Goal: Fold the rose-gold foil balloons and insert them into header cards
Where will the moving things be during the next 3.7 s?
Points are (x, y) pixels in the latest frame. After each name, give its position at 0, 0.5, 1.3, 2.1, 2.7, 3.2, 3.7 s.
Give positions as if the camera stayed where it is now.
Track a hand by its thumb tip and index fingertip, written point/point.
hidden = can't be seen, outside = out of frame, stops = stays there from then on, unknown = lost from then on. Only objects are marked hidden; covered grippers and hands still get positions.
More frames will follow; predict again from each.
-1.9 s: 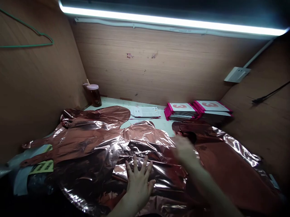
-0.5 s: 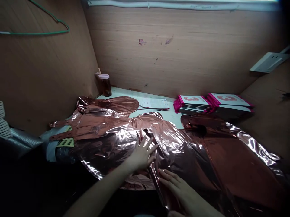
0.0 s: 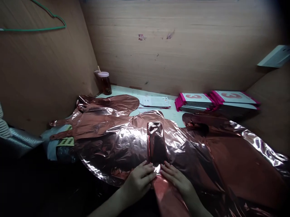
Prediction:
rose-gold foil balloon: (159, 166) (160, 152) (162, 154) (169, 181) (166, 155) (164, 157) (164, 159)
left hand: (152, 183)/(158, 177) (152, 162)/(155, 151) (153, 164)/(152, 156) (160, 183)/(167, 180) (159, 161)/(156, 151) (168, 162)/(171, 148) (164, 172)/(164, 147)
right hand: (170, 180)/(161, 173) (168, 160)/(165, 151) (158, 163)/(157, 150) (181, 194)/(173, 182) (176, 155)/(174, 160) (173, 153)/(169, 145) (174, 160)/(174, 148)

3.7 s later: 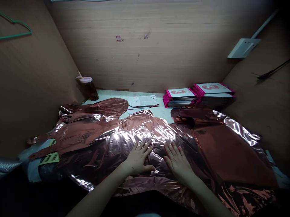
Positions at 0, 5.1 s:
rose-gold foil balloon: (156, 157) (157, 195)
white and pink header card: (143, 101) (137, 157)
left hand: (156, 171)/(154, 146) (121, 146)/(141, 144)
right hand: (166, 156)/(165, 144) (170, 209)/(158, 184)

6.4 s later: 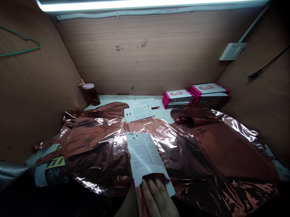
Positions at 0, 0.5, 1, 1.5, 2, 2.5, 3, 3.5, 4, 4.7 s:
white and pink header card: hidden (150, 172) (158, 163) (152, 155) (151, 156) (151, 157) (151, 156) (152, 157) (152, 157) (149, 151)
right hand: (147, 198)/(142, 181) (157, 200)/(158, 203) unknown

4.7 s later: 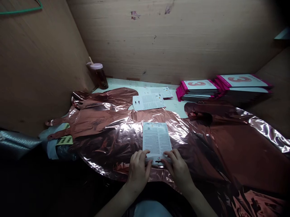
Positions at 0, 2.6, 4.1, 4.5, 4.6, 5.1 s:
rose-gold foil balloon: (110, 129) (114, 135) (105, 130) (118, 118) (138, 114) (189, 134)
left hand: (149, 158)/(150, 152) (92, 159)/(91, 161) (97, 151)/(97, 154) (102, 153)/(101, 139) (116, 154)/(115, 134) (171, 168)/(171, 146)

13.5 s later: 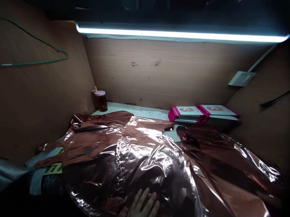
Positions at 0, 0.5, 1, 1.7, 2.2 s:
rose-gold foil balloon: (145, 158) (144, 155) (145, 157) (144, 157) (144, 164)

